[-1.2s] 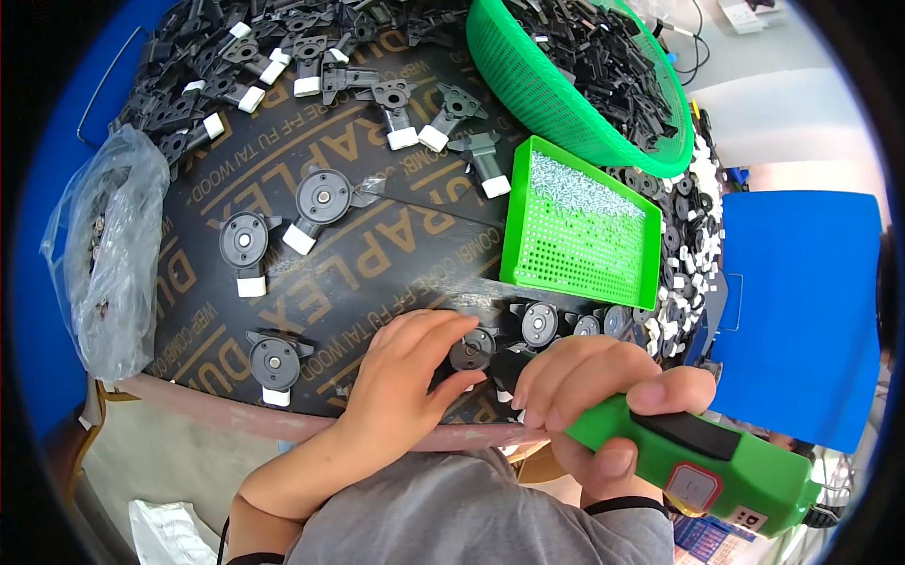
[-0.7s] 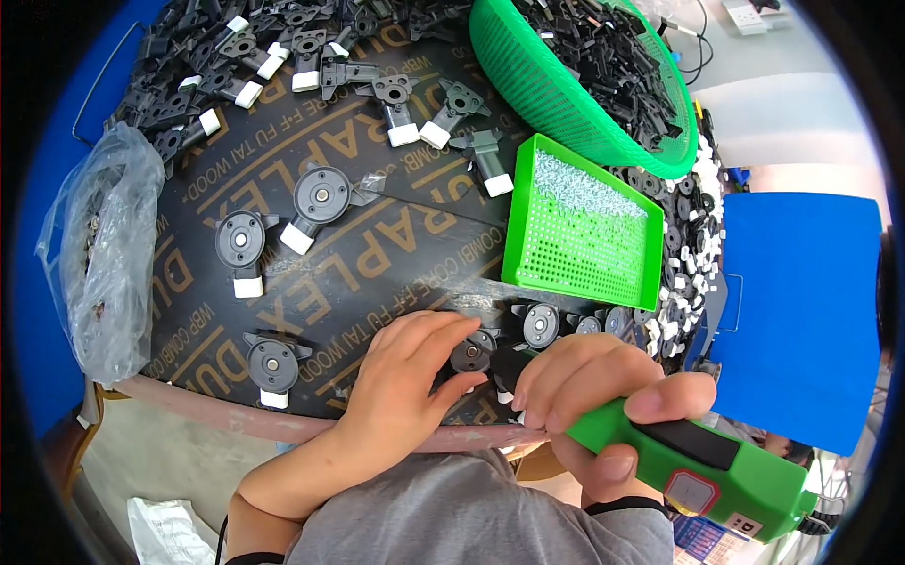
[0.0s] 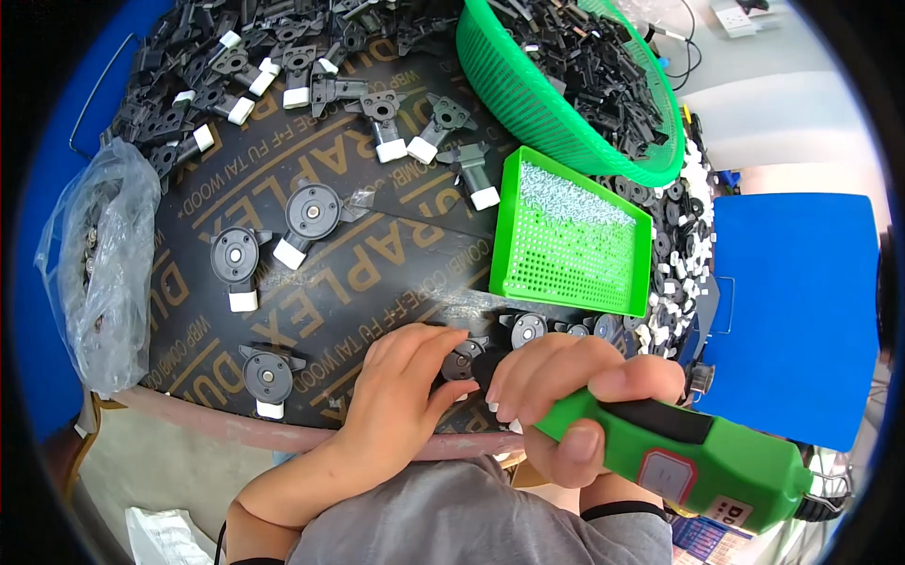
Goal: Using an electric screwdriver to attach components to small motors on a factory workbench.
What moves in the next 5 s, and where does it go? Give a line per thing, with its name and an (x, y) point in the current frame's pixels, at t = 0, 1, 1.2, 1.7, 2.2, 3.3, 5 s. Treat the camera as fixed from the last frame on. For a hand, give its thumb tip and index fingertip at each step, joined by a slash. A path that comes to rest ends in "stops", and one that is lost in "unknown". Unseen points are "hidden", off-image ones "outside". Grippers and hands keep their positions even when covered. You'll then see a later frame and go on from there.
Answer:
green electric screwdriver: (658, 444) (722, 319) (695, 470) (637, 481) (635, 479) (694, 295) (635, 525)
round black motor with white tip: (267, 379) (267, 379) (267, 379) (267, 379) (267, 379) (425, 391) (437, 389)
left hand: (466, 391)/(460, 336) (464, 381)/(447, 316) (464, 381)/(456, 319) (460, 381)/(461, 319) (476, 383)/(465, 320) (424, 396)/(427, 362) (443, 421)/(450, 385)
right hand: (559, 455)/(604, 385) (716, 292)/(723, 240) (664, 516)/(730, 439) (577, 508)/(623, 449) (583, 511)/(624, 421) (658, 264)/(668, 228) outside/(640, 515)

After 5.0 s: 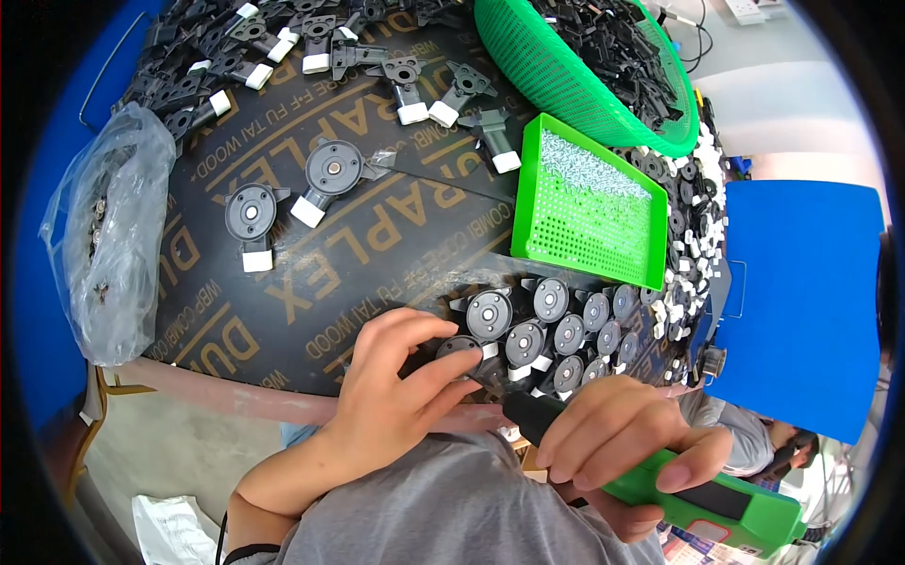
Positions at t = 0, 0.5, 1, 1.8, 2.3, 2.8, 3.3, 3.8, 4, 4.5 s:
green electric screwdriver: (672, 487) (654, 496) (652, 511) (661, 469) (721, 263) (717, 266) (754, 382) (713, 420) (724, 446) (719, 500)
left hand: (461, 391)/(471, 351) (453, 388)/(461, 374) (462, 390)/(464, 363) (467, 387)/(459, 333) (468, 397)/(455, 333) (466, 392)/(453, 330) (469, 396)/(454, 326) outside outside (532, 539)/(533, 552)
right hand: (619, 537)/(679, 475) (617, 550)/(672, 485) (596, 555)/(656, 495) (563, 493)/(617, 431) (689, 225)/(695, 192) (684, 231)/(688, 199) (767, 387)/(780, 308) (745, 427)/(771, 352) (747, 445)/(776, 367) (655, 526)/(685, 420)

